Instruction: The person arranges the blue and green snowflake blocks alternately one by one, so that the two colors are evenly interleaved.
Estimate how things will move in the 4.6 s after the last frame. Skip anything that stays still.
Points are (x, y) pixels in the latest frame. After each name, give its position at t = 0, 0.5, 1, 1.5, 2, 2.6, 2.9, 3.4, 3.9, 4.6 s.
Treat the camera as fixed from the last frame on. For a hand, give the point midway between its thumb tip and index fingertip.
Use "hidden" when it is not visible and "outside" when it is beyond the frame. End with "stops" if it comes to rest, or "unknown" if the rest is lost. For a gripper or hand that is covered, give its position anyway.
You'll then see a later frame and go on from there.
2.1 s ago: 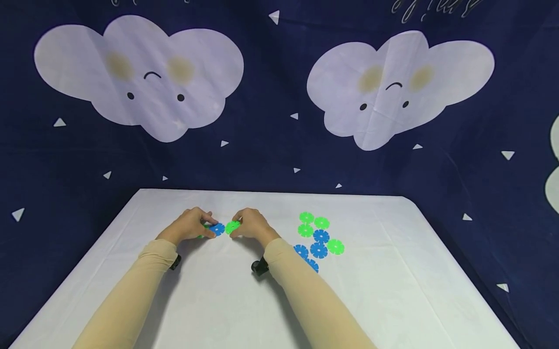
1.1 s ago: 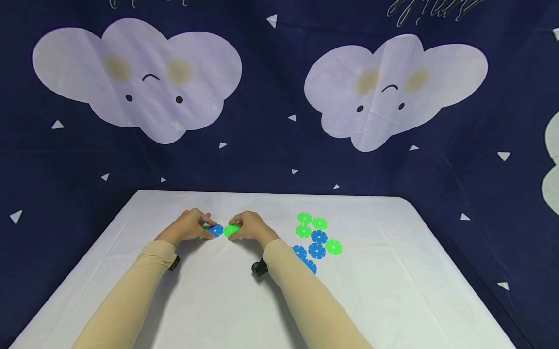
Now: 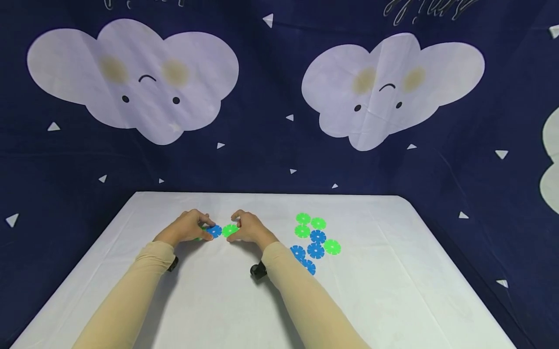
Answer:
left hand: (214, 233) (213, 234) (214, 233) (219, 230) (233, 230) stops
right hand: (229, 230) (230, 228) (232, 230) (260, 235) (288, 247) (295, 253) stops

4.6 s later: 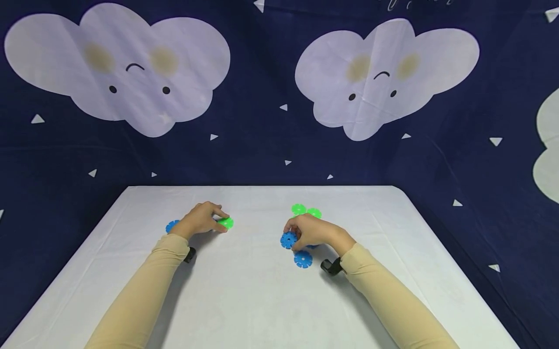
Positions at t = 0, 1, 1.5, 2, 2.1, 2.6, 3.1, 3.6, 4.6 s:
blue snowflake block: (288, 240) (259, 222) (248, 221) (244, 221) stops
right hand: (289, 243) (259, 224) (248, 224) (243, 224) (242, 224) (240, 225) (240, 225) (241, 225) (248, 218)

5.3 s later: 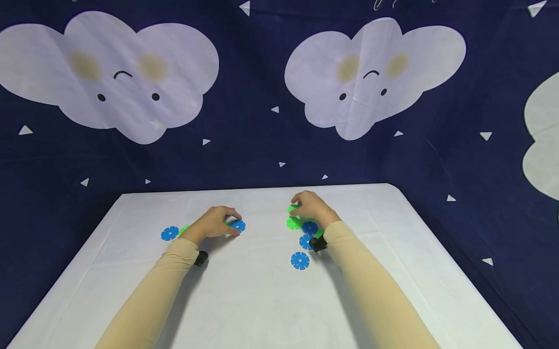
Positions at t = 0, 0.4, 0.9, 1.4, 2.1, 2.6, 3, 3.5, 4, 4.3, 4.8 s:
green snowflake block: (293, 209) (294, 210) (294, 210) (294, 209) (295, 210) (299, 211) (299, 212) (283, 210) (266, 219) (258, 223) (254, 225)
right hand: (291, 208) (296, 209) (296, 209) (295, 209) (296, 211) (300, 212) (299, 212) (284, 211) (266, 220) (258, 224) (254, 227)

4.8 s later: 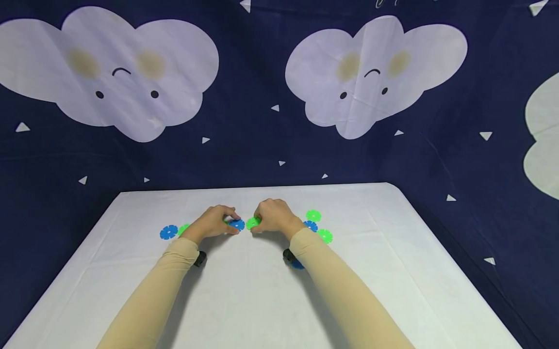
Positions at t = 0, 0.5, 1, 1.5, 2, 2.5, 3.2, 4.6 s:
blue snowflake block: (297, 264) (297, 264) (297, 264) (297, 264) (297, 264) (300, 260) (299, 259) (287, 243)
left hand: (240, 226) (240, 227) (241, 226) (241, 226) (251, 223) (255, 225) stops
right hand: (253, 226) (253, 228) (253, 227) (278, 224) (294, 253) (300, 265) (301, 264) (287, 245)

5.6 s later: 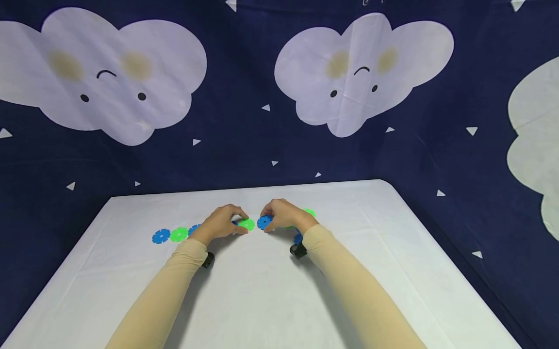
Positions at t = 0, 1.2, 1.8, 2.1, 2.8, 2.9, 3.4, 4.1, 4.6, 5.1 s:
green snowflake block: hidden (288, 222) (297, 224) (305, 226) (311, 231) stops
blue snowflake block: (299, 238) (303, 241) (312, 245) (320, 247) (325, 250) stops
blue snowflake block: hidden (302, 224) (313, 230) (322, 232) (329, 237) stops
green snowflake block: hidden (320, 236) (329, 241) (337, 246) (344, 252) hidden hidden hidden hidden hidden
right hand: (263, 225) (288, 229) (301, 234) (309, 235) (315, 242) (317, 245) (323, 253) (321, 253) (320, 256) (317, 251)

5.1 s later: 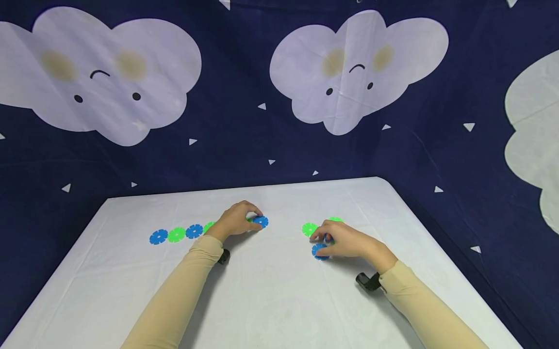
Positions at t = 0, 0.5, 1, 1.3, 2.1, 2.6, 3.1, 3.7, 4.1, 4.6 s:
green snowflake block: (310, 230) (310, 230) (310, 232) (309, 230) (306, 231) (295, 217) (286, 216) (276, 220) stops
right hand: (315, 250) (315, 232) (310, 233) (309, 233) (305, 233) (294, 220) (284, 217) (275, 221) stops

